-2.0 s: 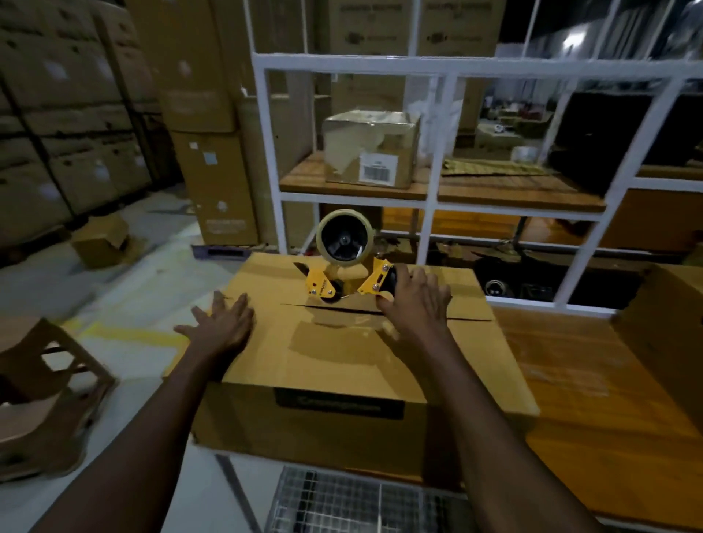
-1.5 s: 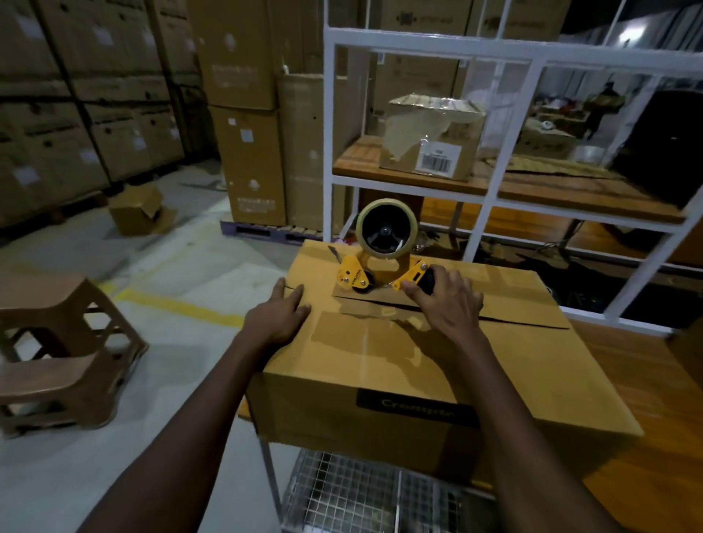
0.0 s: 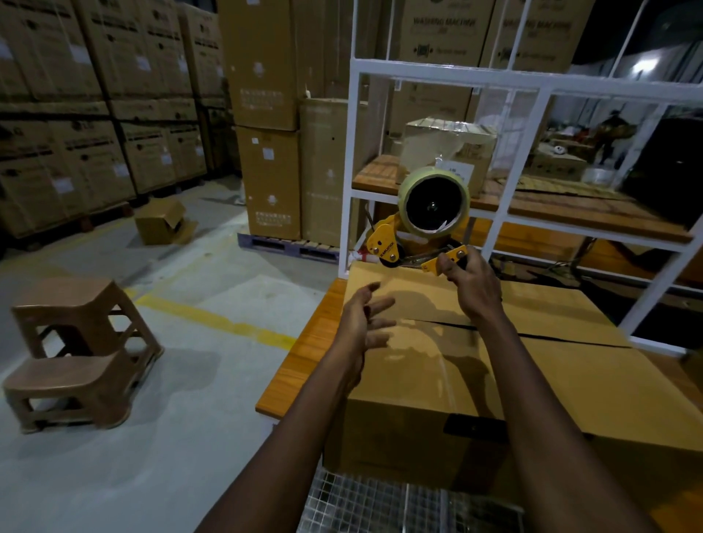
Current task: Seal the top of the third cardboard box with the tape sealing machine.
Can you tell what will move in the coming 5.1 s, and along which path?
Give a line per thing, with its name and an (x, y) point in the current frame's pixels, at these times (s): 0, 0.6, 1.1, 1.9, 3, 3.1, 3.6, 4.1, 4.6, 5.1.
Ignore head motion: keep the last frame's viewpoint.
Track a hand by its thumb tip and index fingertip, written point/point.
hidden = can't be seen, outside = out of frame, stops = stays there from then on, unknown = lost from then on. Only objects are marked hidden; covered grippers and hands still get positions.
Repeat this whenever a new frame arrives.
yellow tape dispenser with clear tape roll: (426, 229) (421, 225) (426, 239) (405, 274) (402, 288) (402, 288) (399, 289) (434, 294) (512, 306) (517, 310)
left hand: (367, 291)/(383, 287) (374, 279)/(380, 276) (325, 292)/(330, 296) (322, 301)/(325, 310) (332, 308)/(337, 303) (349, 314)/(344, 306) (352, 323)/(350, 293) (347, 321)/(350, 299) (347, 320)/(349, 298) (398, 330)/(380, 303)
right hand: (441, 250)/(448, 261) (432, 246)/(441, 248) (440, 257)/(446, 262) (419, 287)/(432, 282) (416, 301)/(433, 291) (416, 301)/(432, 290) (414, 302)/(434, 293) (455, 306)/(467, 295) (536, 317)/(542, 307) (546, 323)/(556, 313)

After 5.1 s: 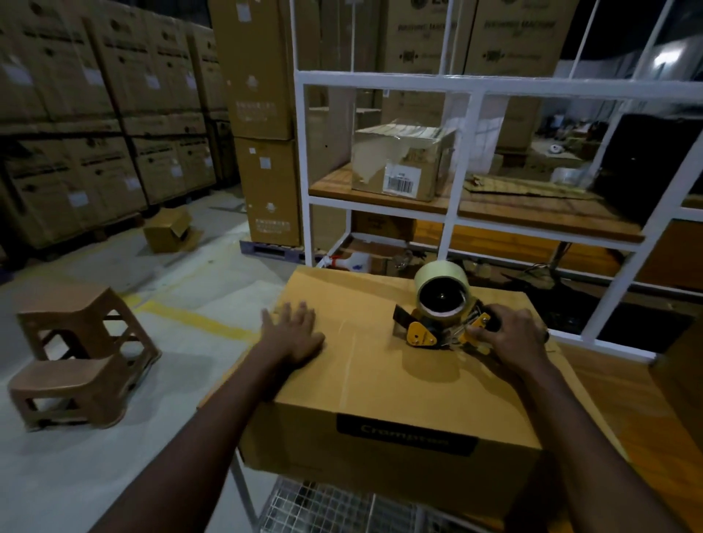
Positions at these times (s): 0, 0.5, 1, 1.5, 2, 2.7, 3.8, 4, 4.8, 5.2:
yellow tape dispenser with clear tape roll: (443, 312) (438, 313) (469, 311) (532, 323) (535, 323) (543, 325) (599, 328) (576, 327) (548, 330) (575, 352)
left hand: (322, 332)/(311, 306) (380, 348)/(372, 323) (312, 327)/(298, 304) (325, 331)/(306, 307) (482, 365)/(461, 335) (324, 322)/(306, 300) (626, 396)/(529, 339) (581, 384)/(512, 336) (490, 379)/(454, 329) (488, 378)/(452, 329)
right hand: (466, 325)/(483, 315) (465, 326)/(482, 313) (499, 325)/(514, 310) (560, 345)/(578, 324) (566, 345)/(583, 324) (565, 346)/(586, 333) (631, 354)/(642, 335) (603, 353)/(612, 340) (572, 356)/(581, 348) (602, 381)/(610, 364)

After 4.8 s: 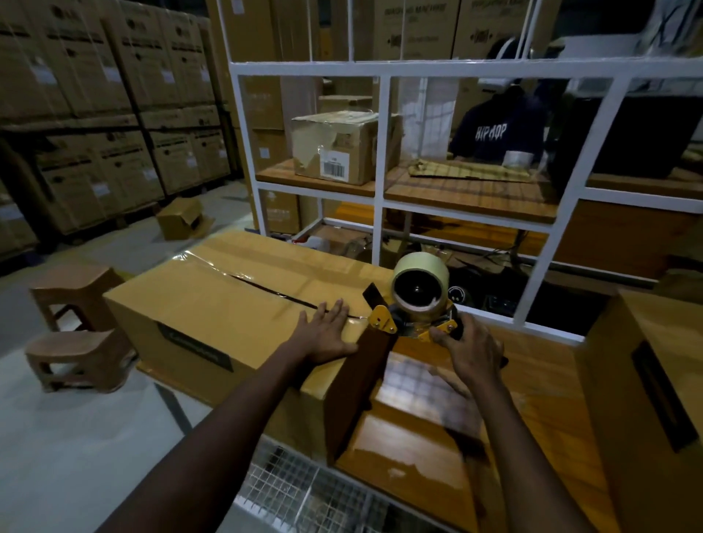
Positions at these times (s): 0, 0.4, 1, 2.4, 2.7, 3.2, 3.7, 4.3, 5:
yellow tape dispenser with clear tape roll: (417, 303) (442, 324) (421, 345) (402, 357) (446, 316) (366, 268) (247, 253) (229, 266) (218, 285)
brown Crompton cardboard box: (258, 327) (258, 327) (258, 327) (258, 327) (258, 327) (258, 327) (237, 336) (240, 361) (264, 376)
left hand: (358, 346)/(346, 303) (354, 344)/(343, 303) (354, 343)/(357, 307) (356, 347)/(354, 309) (378, 341)/(368, 310) (277, 324)/(277, 302) (173, 297)/(181, 292) (203, 382)/(190, 352) (161, 381)/(170, 331)
right hand: (431, 327)/(449, 322) (458, 351)/(475, 337) (439, 368)/(454, 356) (418, 374)/(433, 368) (460, 337)/(484, 337) (378, 290)/(408, 291) (256, 272)/(286, 271) (242, 288)/(278, 285) (226, 312)/(263, 307)

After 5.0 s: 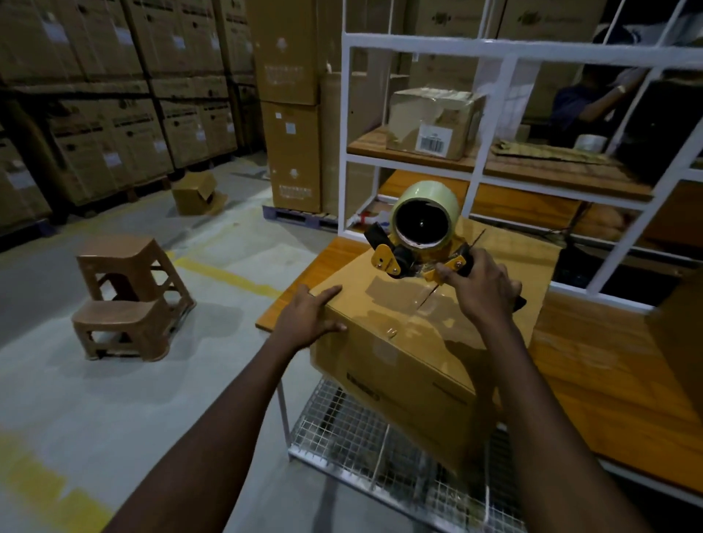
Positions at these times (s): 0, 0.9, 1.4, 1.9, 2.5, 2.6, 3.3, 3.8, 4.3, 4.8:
yellow tape dispenser with clear tape roll: (421, 240) (404, 194) (402, 201) (407, 234) (384, 275) (385, 277) (377, 288) (379, 289) (378, 292) (487, 306)
brown Crompton cardboard box: (434, 324) (424, 305) stops
left hand: (350, 326)/(337, 285) (361, 257)/(398, 275) (373, 271)/(379, 267) (325, 294)/(325, 296) (311, 317)/(312, 322) (314, 319)/(313, 324) (325, 331)/(322, 345) (330, 346)/(323, 323) (341, 326)/(332, 318) (331, 333)/(328, 317)
right hand: (439, 262)/(461, 261) (431, 213)/(443, 217) (429, 225)/(441, 228) (426, 256)/(437, 256) (401, 292)/(423, 283) (401, 294)/(424, 284) (394, 302)/(419, 289) (396, 304)/(419, 290) (401, 307)/(422, 295) (518, 324)/(521, 306)

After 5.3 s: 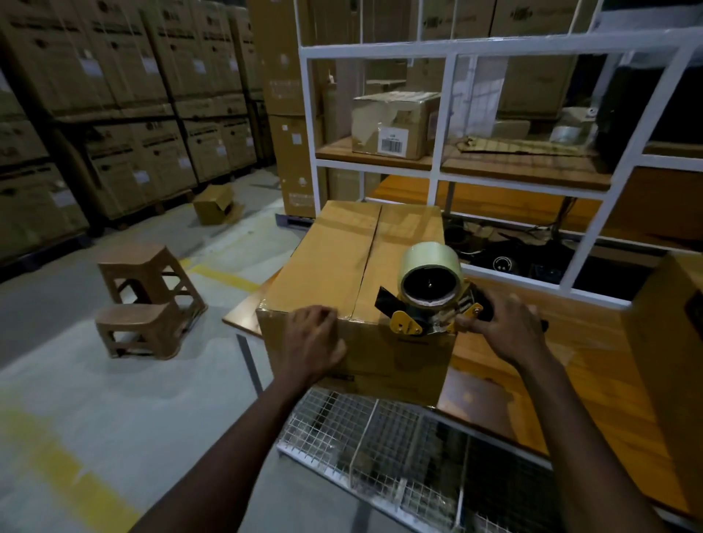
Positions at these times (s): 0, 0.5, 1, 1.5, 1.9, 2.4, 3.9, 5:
yellow tape dispenser with clear tape roll: (429, 298) (466, 301) (465, 310) (521, 326) (489, 354) (460, 353) (476, 271) (318, 238)
left hand: (341, 342)/(332, 316) (359, 334)/(361, 318) (402, 351)/(402, 324) (399, 347)/(404, 321) (401, 345)/(407, 320) (401, 337)/(407, 320) (356, 327)/(359, 312) (246, 305)/(245, 302)
right hand: (455, 311)/(472, 292) (492, 321)/(503, 304) (490, 334)/(505, 314) (550, 356)/(554, 340) (512, 379)/(528, 359) (483, 373)/(499, 363) (495, 299)/(520, 300) (326, 261)/(353, 261)

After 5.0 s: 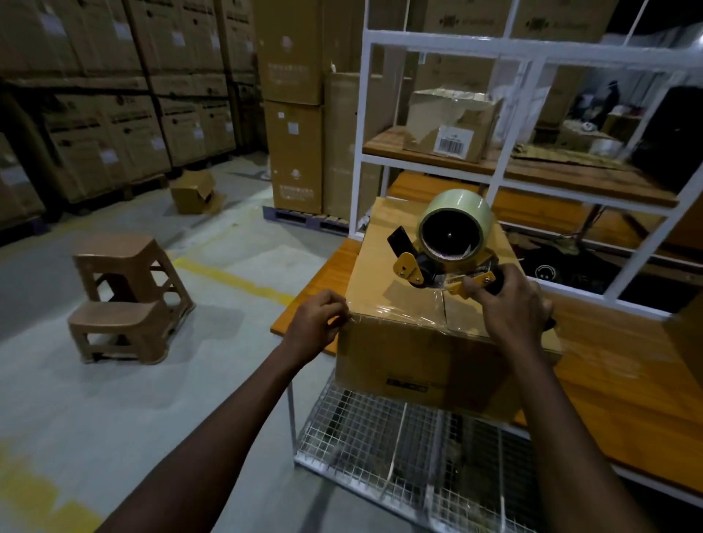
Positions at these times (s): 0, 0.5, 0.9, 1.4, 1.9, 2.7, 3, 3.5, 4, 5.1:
yellow tape dispenser with clear tape roll: (449, 249) (475, 254) (512, 258) (559, 259) (606, 269) (659, 246) (660, 243) (646, 250) (637, 251) (451, 217)
brown Crompton cardboard box: (439, 308) (439, 308) (439, 308) (439, 308) (439, 308) (439, 308) (439, 308) (439, 308) (435, 303) (404, 285)
left hand: (342, 320)/(344, 317) (368, 322)/(370, 309) (388, 350)/(425, 323) (430, 361)/(472, 332) (480, 370)/(533, 340) (540, 390)/(536, 344) (571, 366)/(540, 336) (564, 361)/(532, 333) (547, 374)/(534, 339) (313, 330)/(305, 292)
right hand: (466, 276)/(490, 276) (490, 284)/(513, 287) (524, 289)/(548, 297) (573, 291)/(601, 302) (619, 304)/(644, 318) (677, 280)/(701, 286) (681, 276)/(696, 279) (667, 282)/(678, 289) (658, 282)/(670, 285) (466, 245)/(487, 243)

